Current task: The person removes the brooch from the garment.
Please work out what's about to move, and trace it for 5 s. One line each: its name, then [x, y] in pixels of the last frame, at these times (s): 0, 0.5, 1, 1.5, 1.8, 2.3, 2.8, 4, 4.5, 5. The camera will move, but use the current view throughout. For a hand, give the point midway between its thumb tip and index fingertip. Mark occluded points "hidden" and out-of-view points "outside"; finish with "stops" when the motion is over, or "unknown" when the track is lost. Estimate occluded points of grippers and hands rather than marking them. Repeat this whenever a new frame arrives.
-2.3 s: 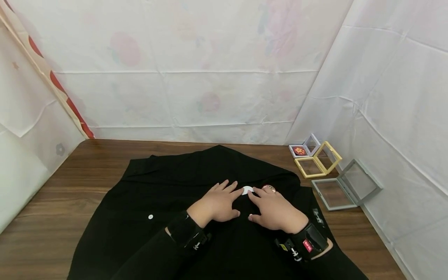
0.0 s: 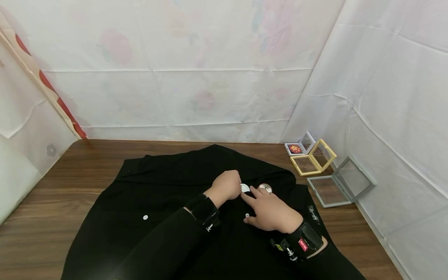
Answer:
round purple and yellow brooch with white back: [244, 189] [239, 189] [230, 190] [230, 189] [229, 183] [225, 186] [221, 185] [224, 186] stops
left hand: [232, 189] [227, 190] [220, 187] [220, 185] [217, 180] [215, 186] [208, 187] [212, 188] [214, 190] [215, 191]

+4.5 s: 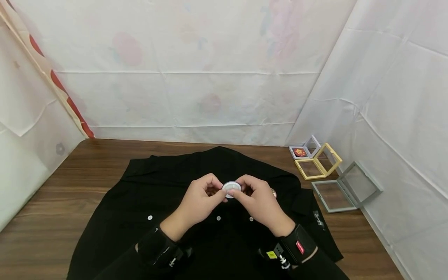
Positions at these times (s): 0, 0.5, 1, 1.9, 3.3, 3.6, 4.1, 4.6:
round purple and yellow brooch with white back: [232, 190] [232, 190] [233, 190] [237, 198] [246, 211] hidden hidden hidden
left hand: [219, 192] [220, 193] [219, 192] [225, 200] [229, 206] [228, 205] [223, 209] [218, 212]
right hand: [225, 192] [225, 190] [225, 190] [234, 194] [234, 211] [253, 222] [280, 208] [295, 175]

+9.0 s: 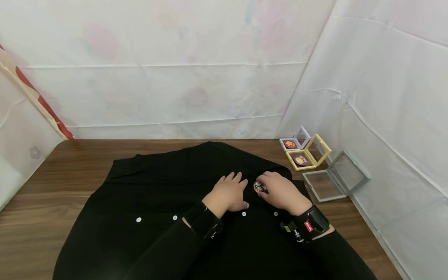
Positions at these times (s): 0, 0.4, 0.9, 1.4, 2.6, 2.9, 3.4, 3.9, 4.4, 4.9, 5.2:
round red-rimmed patterned brooch with white back: [260, 187] [260, 186] [260, 186] [260, 183] [261, 178] [260, 177] [259, 177] [257, 180] stops
right hand: [252, 188] [251, 188] [253, 190] [254, 188] [256, 179] [256, 173] [258, 176] [252, 181] [252, 182] [252, 187] [252, 195]

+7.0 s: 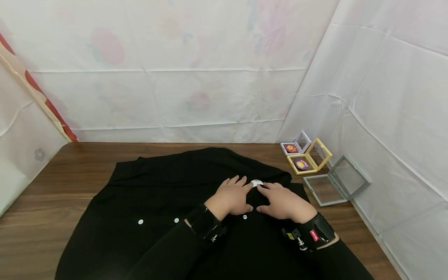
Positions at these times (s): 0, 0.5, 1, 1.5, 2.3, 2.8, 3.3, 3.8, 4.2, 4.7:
round red-rimmed patterned brooch with white back: [257, 184] [258, 183] [257, 183] [258, 183] [250, 185] [243, 185] [239, 182] [229, 191] [226, 196] [224, 194]
left hand: [248, 196] [247, 182] [244, 184] [247, 184] [240, 182] [232, 182] [229, 179] [220, 187] [213, 197] [211, 196]

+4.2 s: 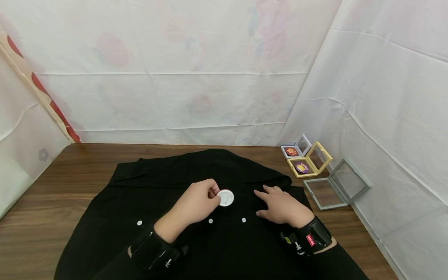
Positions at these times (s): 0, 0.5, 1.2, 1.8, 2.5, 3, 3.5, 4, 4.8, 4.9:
round red-rimmed patterned brooch with white back: [225, 198] [223, 196] [221, 188] [224, 192] [227, 193] [227, 192] [226, 192] [227, 194] [235, 204] [236, 206]
right hand: [250, 204] [248, 204] [221, 193] [221, 195] [222, 194] [222, 194] [221, 194] [222, 197] [229, 202] [228, 204]

